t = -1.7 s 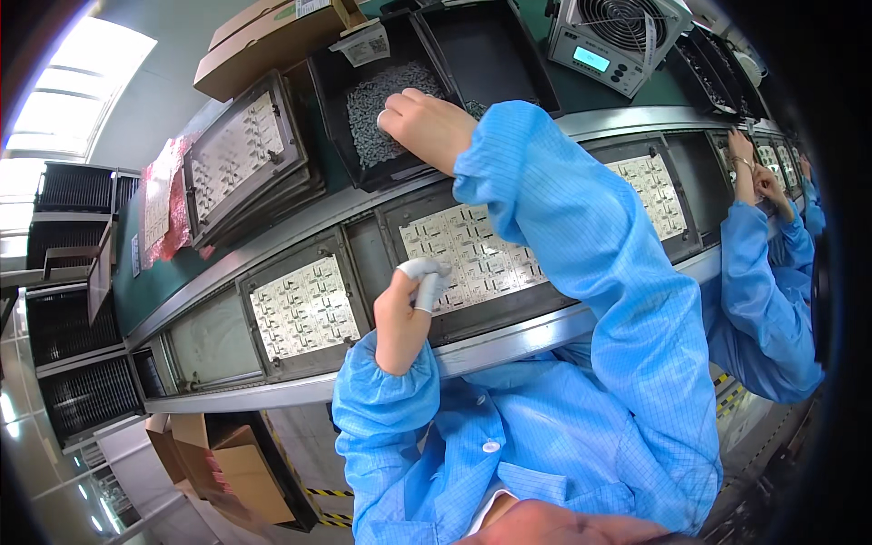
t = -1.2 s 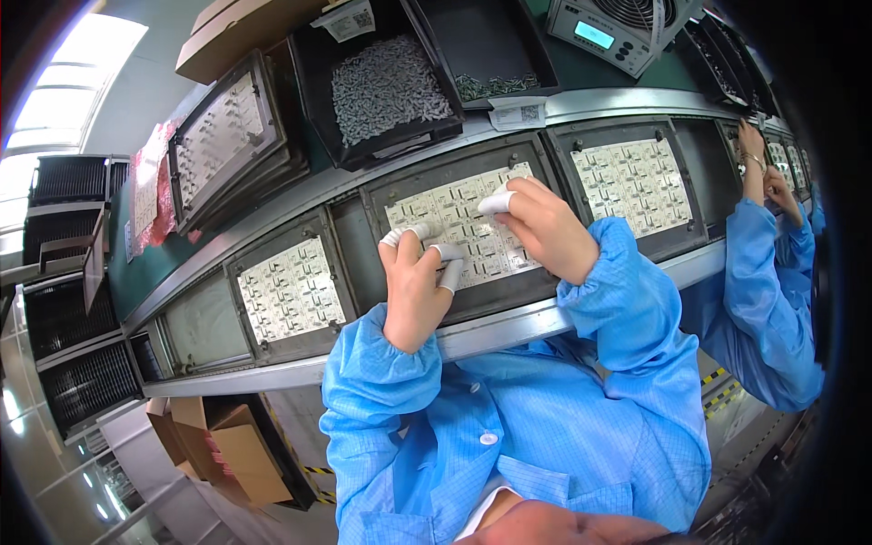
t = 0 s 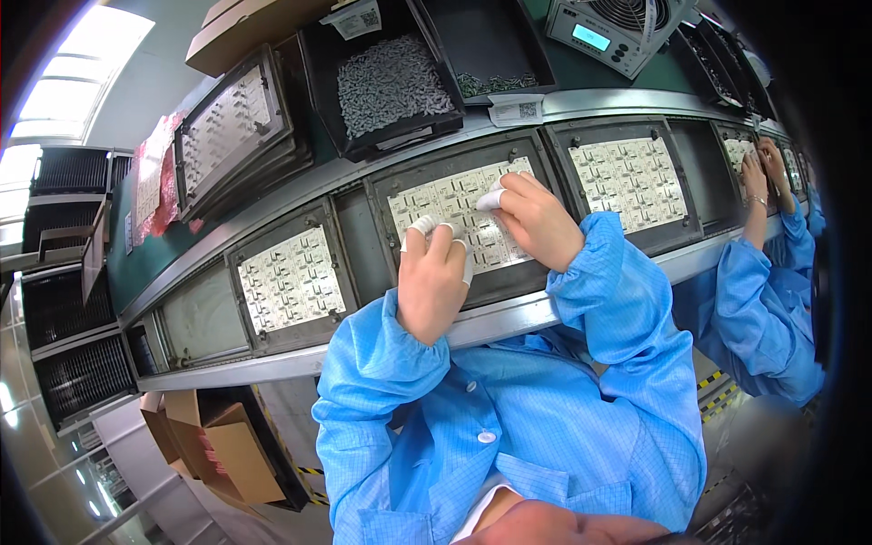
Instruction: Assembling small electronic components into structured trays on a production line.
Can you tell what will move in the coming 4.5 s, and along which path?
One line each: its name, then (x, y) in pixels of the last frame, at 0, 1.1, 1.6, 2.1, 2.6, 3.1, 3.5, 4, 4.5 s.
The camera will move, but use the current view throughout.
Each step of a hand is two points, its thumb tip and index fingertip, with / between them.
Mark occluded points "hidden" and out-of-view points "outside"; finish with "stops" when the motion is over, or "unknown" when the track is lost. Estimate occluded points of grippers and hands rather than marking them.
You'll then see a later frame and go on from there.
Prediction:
bunch of small green components: hidden hidden hidden hidden (477, 89) (504, 78) (460, 185) (464, 178) hidden
left hand: (459, 263)/(458, 252) (365, 244)/(344, 213) (371, 246)/(357, 216) (374, 251)/(366, 222) (378, 248)/(371, 219) (381, 245)/(382, 224) (416, 225)/(418, 197) (447, 197)/(448, 179) (442, 182)/(442, 172)
right hand: (495, 217)/(486, 205) (491, 266)/(478, 254) (477, 241)/(465, 223) (490, 99)/(489, 77) (480, 97)/(473, 80) (505, 86)/(492, 77) (471, 189)/(454, 176) (480, 178)/(463, 162) (499, 62)/(477, 43)

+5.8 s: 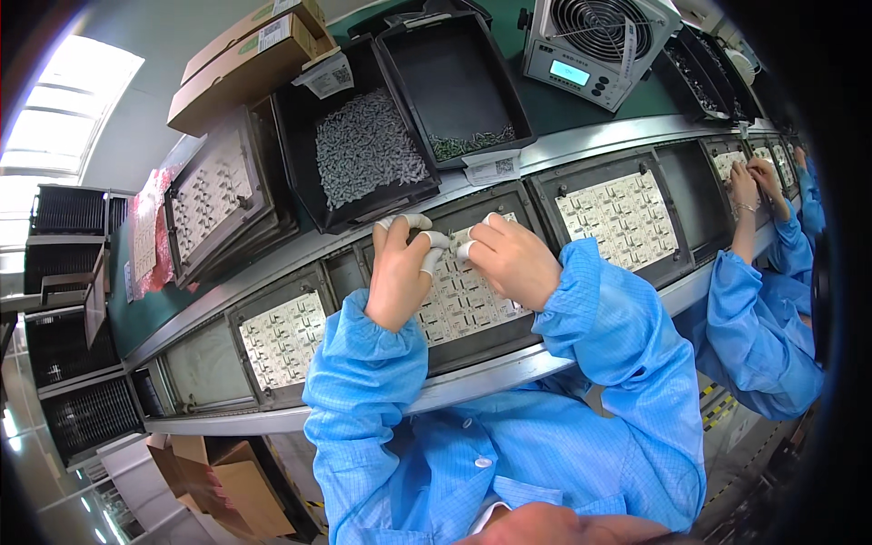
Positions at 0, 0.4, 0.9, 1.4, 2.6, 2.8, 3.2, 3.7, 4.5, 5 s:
left hand: (435, 254)/(443, 241) (433, 256)/(442, 243) (433, 257)/(442, 240) (446, 277)/(452, 264) (439, 269)/(445, 254) (437, 268)/(444, 253) (446, 267)/(454, 253) (442, 275)/(451, 261) (446, 257)/(460, 244) (450, 258)/(451, 244)
right hand: (476, 265)/(473, 255) (471, 262)/(466, 254) (472, 271)/(473, 259) (486, 272)/(480, 264) (509, 234)/(501, 214) (509, 233)/(499, 212) (487, 254)/(486, 242) (487, 257)/(486, 247) (518, 249)/(513, 234) (515, 246)/(508, 222)

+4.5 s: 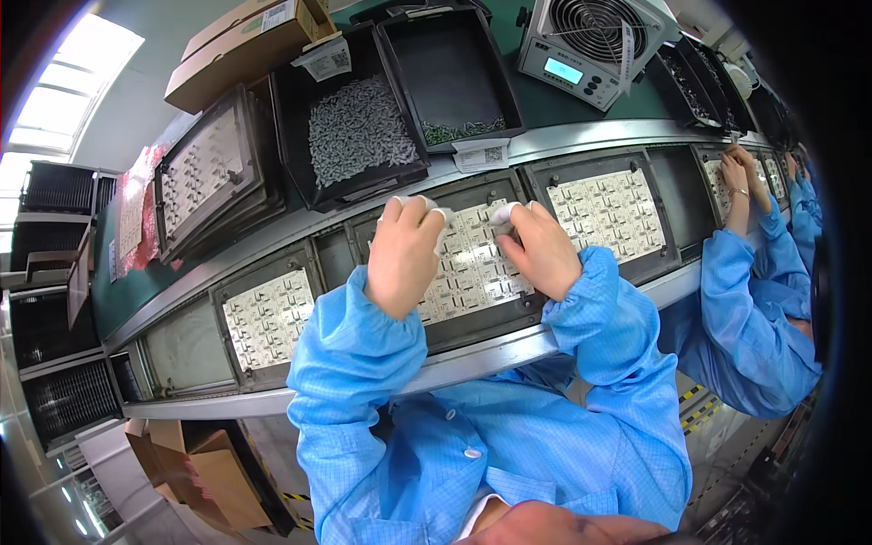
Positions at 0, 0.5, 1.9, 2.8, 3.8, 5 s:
left hand: (431, 242)/(445, 229) (435, 242)/(437, 227) (430, 279)/(442, 265) (416, 236)/(430, 213) (441, 285)/(449, 273) (434, 237)/(443, 220)
right hand: (503, 238)/(499, 223) (500, 235)/(494, 210) (470, 224)/(464, 214) (512, 253)/(507, 228) (451, 218)/(449, 211) (518, 266)/(511, 259)

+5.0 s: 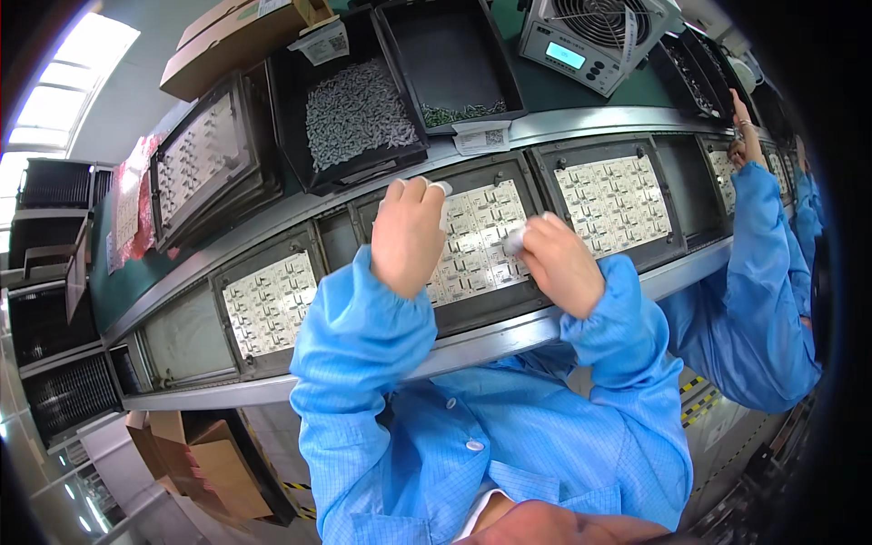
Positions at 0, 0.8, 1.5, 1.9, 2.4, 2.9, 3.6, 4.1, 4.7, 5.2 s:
left hand: (434, 221)/(444, 204) (424, 264)/(425, 250) (454, 286)/(465, 272) (446, 292)/(463, 279) (466, 304)/(467, 292) (415, 241)/(427, 219) (410, 231)/(415, 214) (395, 242)/(396, 227) (395, 229)/(398, 219) (399, 238)/(399, 231)
right hand: (521, 252)/(514, 245) (506, 243)/(500, 231) (480, 225)/(487, 215) (494, 223)/(489, 210) (489, 226)/(487, 216) (530, 272)/(524, 265) (525, 276)/(521, 257) (525, 272)/(521, 255) (531, 206)/(534, 199) (507, 220)/(504, 210)

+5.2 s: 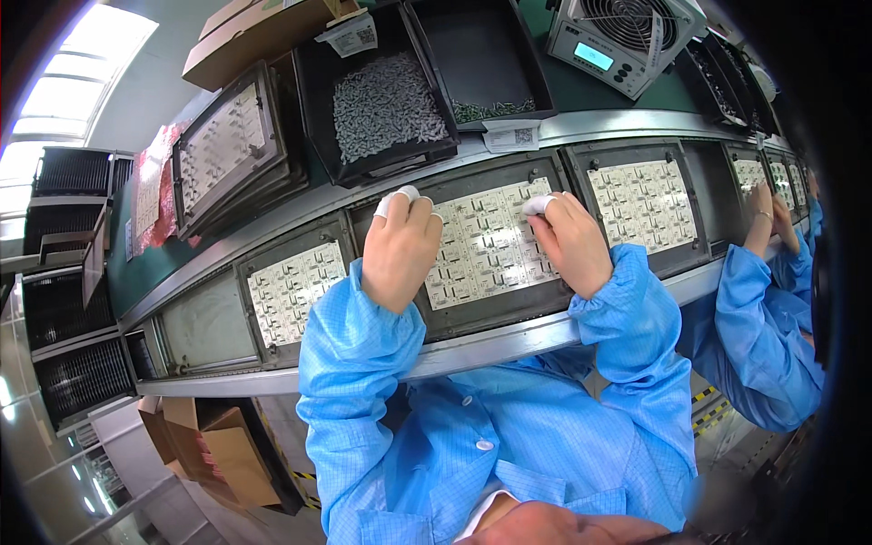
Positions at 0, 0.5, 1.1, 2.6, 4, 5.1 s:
left hand: (426, 233)/(426, 225) (428, 240)/(434, 228) (414, 250)/(415, 240) (430, 263)/(441, 248) (422, 235)/(428, 213) (444, 299)/(455, 286)
right hand: (535, 219)/(532, 209) (542, 221)/(531, 213) (512, 239)/(501, 236) (473, 249)/(472, 238) (482, 246)/(481, 239) (489, 226)/(484, 199)

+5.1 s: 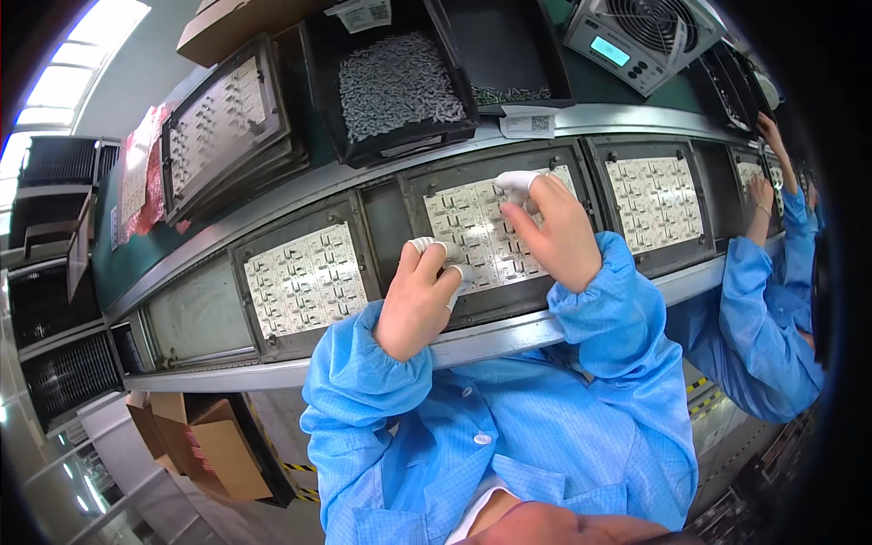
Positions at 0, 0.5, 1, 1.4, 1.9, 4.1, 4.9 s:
dark carrier tray with white circuit panel: (503, 230) (503, 230) (509, 231) (545, 215) stops
left hand: (453, 286)/(467, 274) (450, 293)/(459, 281) (410, 311)/(411, 279) (432, 300)/(436, 270) (416, 287)/(423, 261) (429, 318)/(412, 292) (238, 455)/(250, 366)
right hand: (505, 212)/(501, 184) (485, 235)/(484, 212) (473, 314)/(458, 290) (447, 319)/(433, 283) (385, 220)/(398, 198) (655, 292)/(654, 285) (508, 284)/(514, 277)

